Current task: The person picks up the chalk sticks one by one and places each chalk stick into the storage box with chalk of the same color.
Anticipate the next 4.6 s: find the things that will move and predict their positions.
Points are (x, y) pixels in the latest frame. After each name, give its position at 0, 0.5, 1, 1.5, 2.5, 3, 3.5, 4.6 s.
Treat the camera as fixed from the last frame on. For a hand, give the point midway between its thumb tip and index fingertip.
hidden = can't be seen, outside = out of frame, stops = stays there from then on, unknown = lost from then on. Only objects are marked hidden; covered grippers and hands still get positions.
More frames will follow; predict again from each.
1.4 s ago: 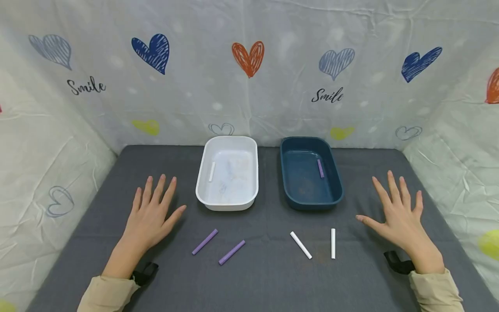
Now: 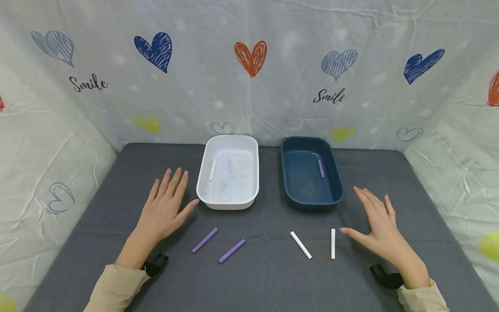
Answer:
white chalk stick: (333, 244) (333, 244) (333, 244) (332, 244) (327, 236) (319, 231) (312, 223) (284, 187)
right hand: (330, 207) (320, 218) (313, 235) (311, 239) (306, 232) (298, 226) (292, 220) (266, 186)

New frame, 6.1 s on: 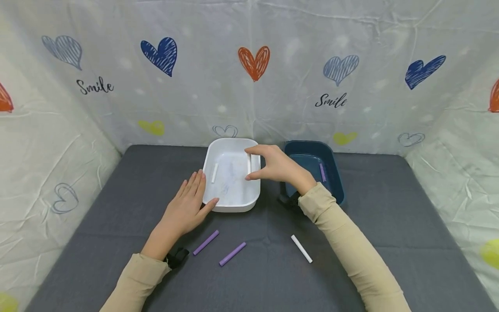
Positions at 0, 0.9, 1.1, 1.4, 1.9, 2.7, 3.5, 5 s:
white chalk stick: (249, 165) (230, 163) (230, 166) (229, 169) (232, 171) stops
right hand: (232, 164) (213, 165) (213, 166) (212, 170) (217, 172) (213, 173) (220, 168) (270, 212)

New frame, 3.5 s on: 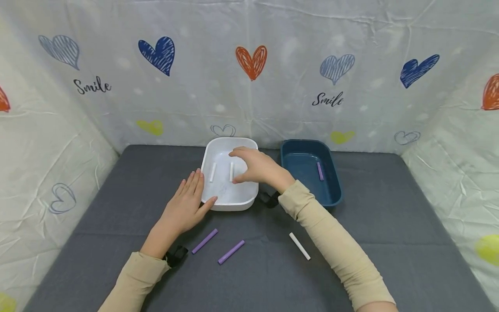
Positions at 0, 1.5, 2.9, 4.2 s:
right hand: (218, 168) (268, 210) (286, 243) (284, 244)

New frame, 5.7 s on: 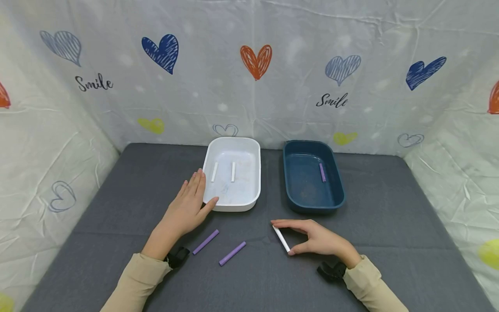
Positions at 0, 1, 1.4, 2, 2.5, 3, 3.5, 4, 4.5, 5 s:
white chalk stick: (281, 239) (270, 223) (268, 210) (255, 193) (249, 182) (248, 175) (247, 168) hidden hidden hidden
right hand: (265, 235) (255, 220) (253, 209) (240, 191) (235, 180) (233, 173) (231, 169) (232, 162) (236, 166) (232, 167)

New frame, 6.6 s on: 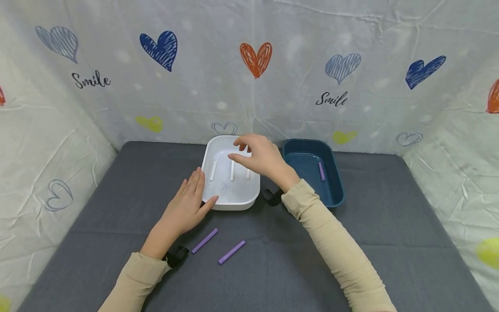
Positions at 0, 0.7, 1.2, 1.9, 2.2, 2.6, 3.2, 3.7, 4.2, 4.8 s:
right hand: (218, 153) (258, 169) (298, 182) (312, 193) (315, 194) stops

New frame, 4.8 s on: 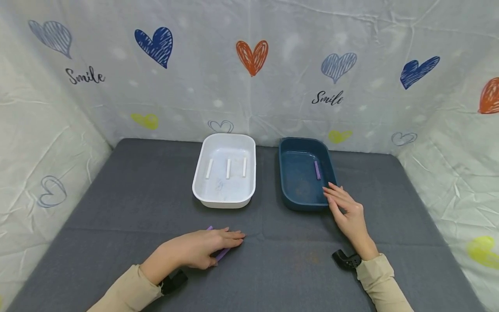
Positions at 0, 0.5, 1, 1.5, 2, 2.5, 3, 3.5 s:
purple chalk stick: (225, 252) (231, 251) (237, 248) (243, 240) (252, 230) (258, 222) (268, 210) (276, 201)
left hand: (217, 247) (223, 246) (228, 243) (234, 234) (241, 225) (248, 217) (257, 206) (265, 197)

